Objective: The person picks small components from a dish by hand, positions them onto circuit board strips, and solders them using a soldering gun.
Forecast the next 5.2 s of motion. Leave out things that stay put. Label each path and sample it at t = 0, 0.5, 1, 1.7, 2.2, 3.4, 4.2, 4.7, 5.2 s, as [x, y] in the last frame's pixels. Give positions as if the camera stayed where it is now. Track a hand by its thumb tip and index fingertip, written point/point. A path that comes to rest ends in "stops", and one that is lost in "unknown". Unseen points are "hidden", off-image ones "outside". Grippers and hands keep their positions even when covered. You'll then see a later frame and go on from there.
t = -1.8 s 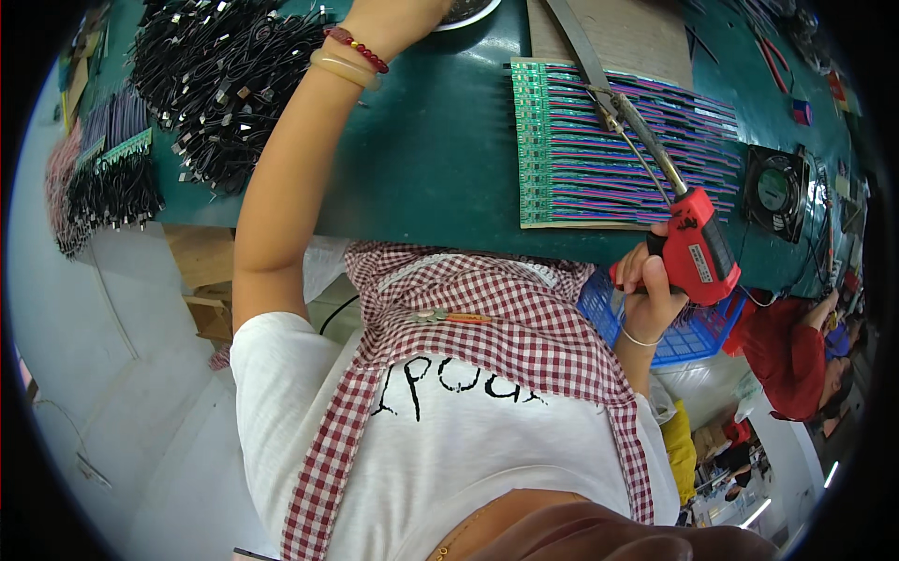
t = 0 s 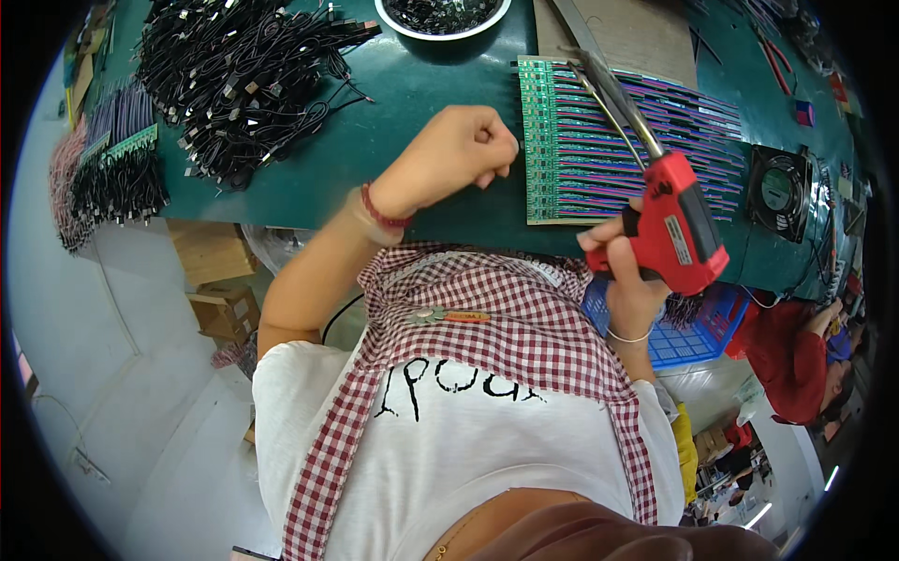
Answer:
red soldering gun: [674, 210] [647, 251] [644, 250] [643, 252] [651, 261] [698, 246] [645, 210] [653, 211] [653, 262]
small black component: hidden hidden hidden hidden hidden hidden [572, 233] [546, 188] [523, 150]
left hand: [511, 149]/[508, 152] [522, 136]/[508, 146] [523, 138]/[510, 146] [522, 138]/[511, 146] [523, 140]/[511, 146] [476, 11]/[471, 10] [564, 236]/[567, 223] [527, 193]/[517, 195] [524, 149]/[509, 157]
right hand: [606, 233]/[627, 192] [620, 279]/[621, 244] [615, 277]/[616, 249] [610, 280]/[615, 246] [613, 284]/[620, 249] [666, 266]/[661, 226] [574, 241]/[599, 201] [592, 235]/[611, 203] [619, 287]/[622, 249]

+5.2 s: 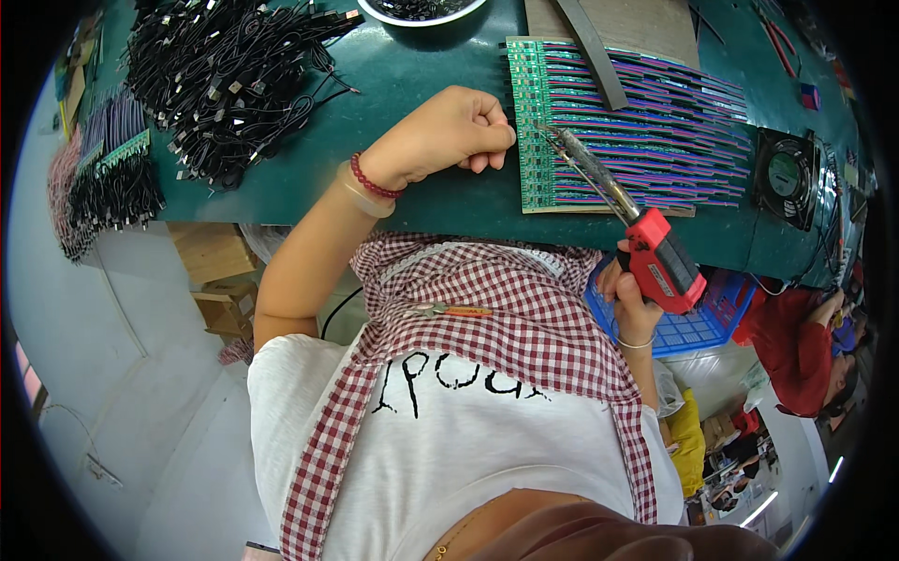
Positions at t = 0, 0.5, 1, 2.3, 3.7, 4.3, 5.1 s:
red soldering gun: [656, 250] [640, 251] [641, 250] [688, 254] [661, 201] [635, 201] [645, 263]
small black component: hidden hidden hidden hidden [579, 231] [551, 192] [517, 149]
left hand: [517, 135]/[502, 143] [518, 137]/[501, 144] [518, 137]/[502, 144] outside [570, 236]/[564, 220] [523, 197]/[516, 196] [515, 147]/[504, 159]
right hand: [621, 276]/[623, 236] [606, 276]/[612, 251] [606, 277]/[613, 241] [648, 271]/[650, 232] [577, 235]/[610, 181] [566, 234]/[583, 203] [612, 292]/[614, 254]

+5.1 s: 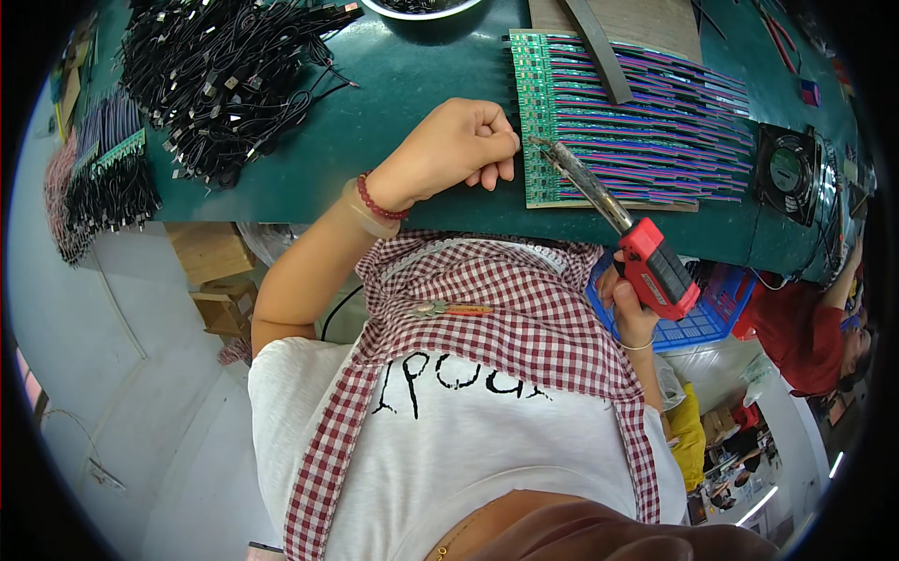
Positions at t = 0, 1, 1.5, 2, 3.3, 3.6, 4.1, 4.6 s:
red soldering gun: [649, 258] [645, 262] [658, 264] [688, 258] [678, 197] [683, 195] [632, 200] [673, 256]
small black component: hidden hidden hidden hidden [588, 225] [585, 232] [552, 234] [518, 152]
right hand: [616, 287]/[617, 249] [609, 288]/[611, 255] [624, 288]/[625, 248] [652, 282]/[649, 240] [594, 231]/[635, 175] [588, 233]/[624, 176] [558, 236]/[587, 186] [636, 285]/[634, 239]

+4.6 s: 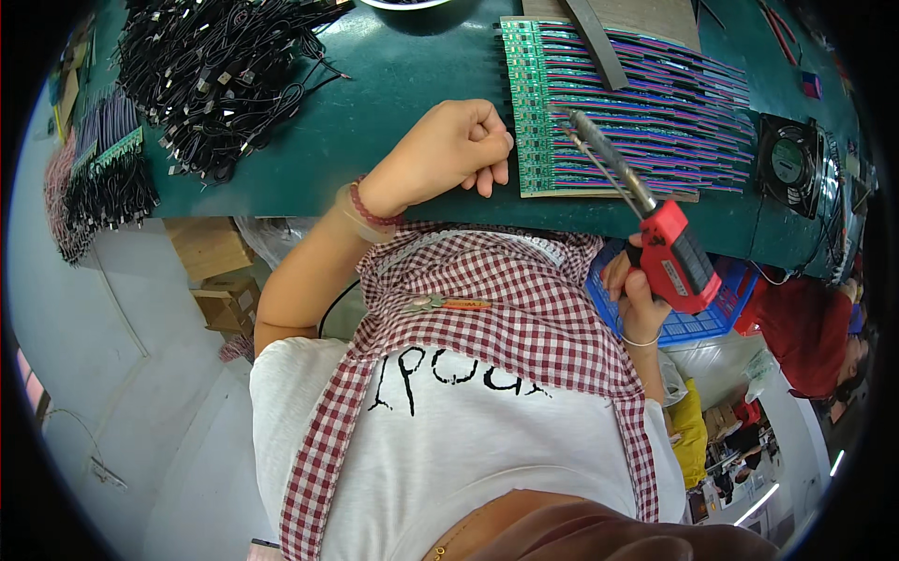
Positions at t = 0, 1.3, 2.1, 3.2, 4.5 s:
red soldering gun: [673, 247] [645, 265] [659, 267] [764, 189] [746, 205]
left hand: [511, 139]/[501, 149] [513, 140]/[502, 150] [514, 139]/[502, 150] outside [498, 84]/[499, 79]
right hand: [635, 276]/[632, 230] [607, 290]/[611, 257] [618, 291]/[623, 249] [722, 208]/[717, 156] [714, 234]/[703, 181]

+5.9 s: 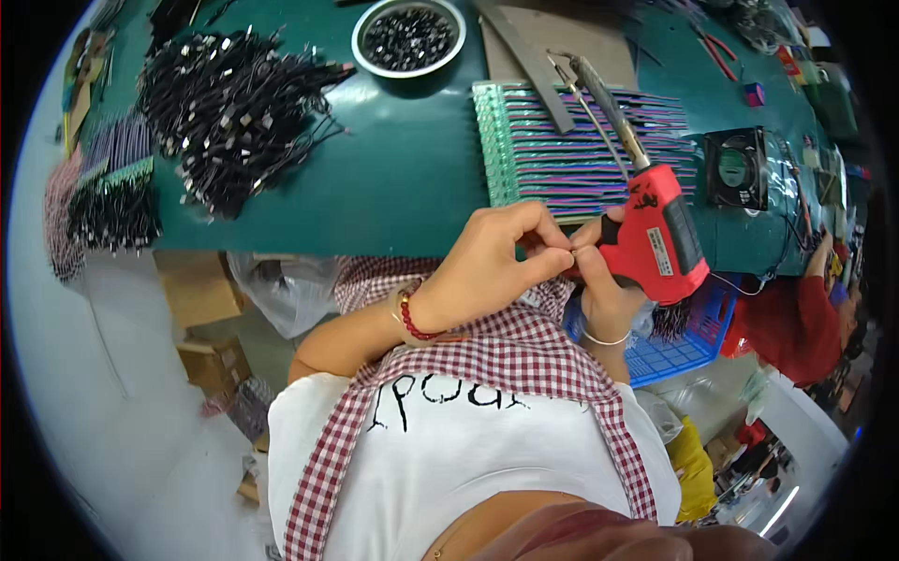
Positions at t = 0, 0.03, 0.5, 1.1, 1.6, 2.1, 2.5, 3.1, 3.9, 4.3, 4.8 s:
red soldering gun: [656, 223] [652, 218] [590, 222] [629, 264] [608, 292] [611, 292] [611, 297] [608, 296] [618, 294] [573, 255] [626, 238]
small black component: [573, 251] [570, 249] [527, 252] [503, 221] [486, 199] [485, 200] [487, 201] [486, 200] [483, 200] hidden hidden
left hand: [556, 256]/[550, 248] [554, 257]/[548, 249] [518, 257]/[511, 249] [481, 200]/[474, 210] [484, 197]/[475, 208] [484, 198]/[474, 207] [485, 198]/[475, 207] [485, 197]/[475, 206] [482, 198]/[471, 209] [456, 195]/[442, 203] [362, 46]/[359, 41]
right hand: [576, 251]/[609, 206] [573, 251]/[605, 205] [531, 263]/[542, 219] [590, 292]/[595, 253] [570, 319]/[577, 306] [574, 320]/[578, 309] [570, 328]/[576, 312] [573, 321]/[582, 289] [580, 320]/[582, 295] [551, 295]/[567, 262] [603, 274]/[600, 264]

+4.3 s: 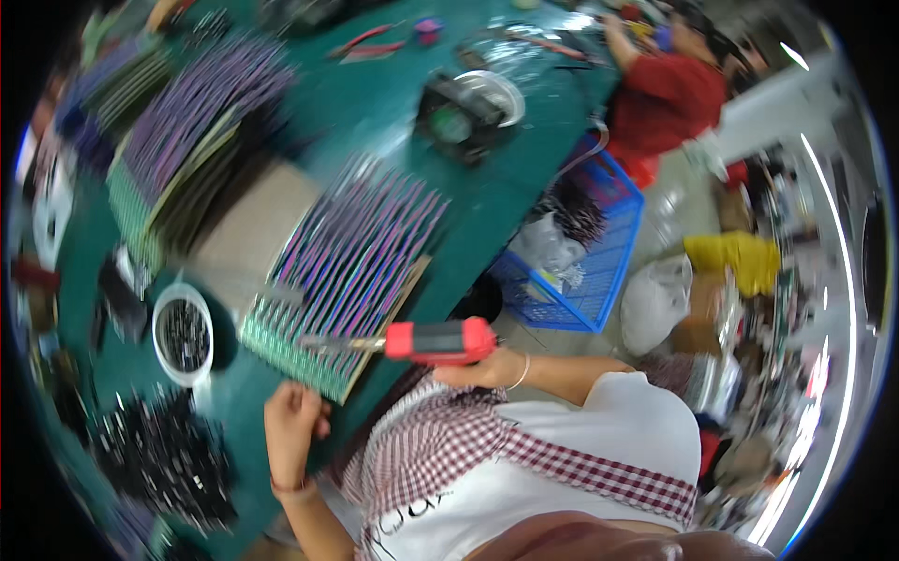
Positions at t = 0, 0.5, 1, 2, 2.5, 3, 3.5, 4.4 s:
red soldering gun: [427, 342] [432, 311] [371, 305] [347, 404] [455, 320] [486, 331] [496, 330] [498, 334]
left hand: [315, 392]/[315, 402] [182, 333]/[178, 332] [246, 372]/[236, 350] [334, 422]/[334, 429] [332, 386]/[336, 395] [339, 383]/[342, 397] [339, 382]/[341, 394] unknown
right hand: [439, 387]/[431, 348] [439, 359]/[437, 345] [376, 378]/[375, 359] [360, 426]/[344, 390] [457, 367]/[435, 337] [488, 376]/[466, 350] [496, 377]/[482, 364] [495, 379]/[482, 363]

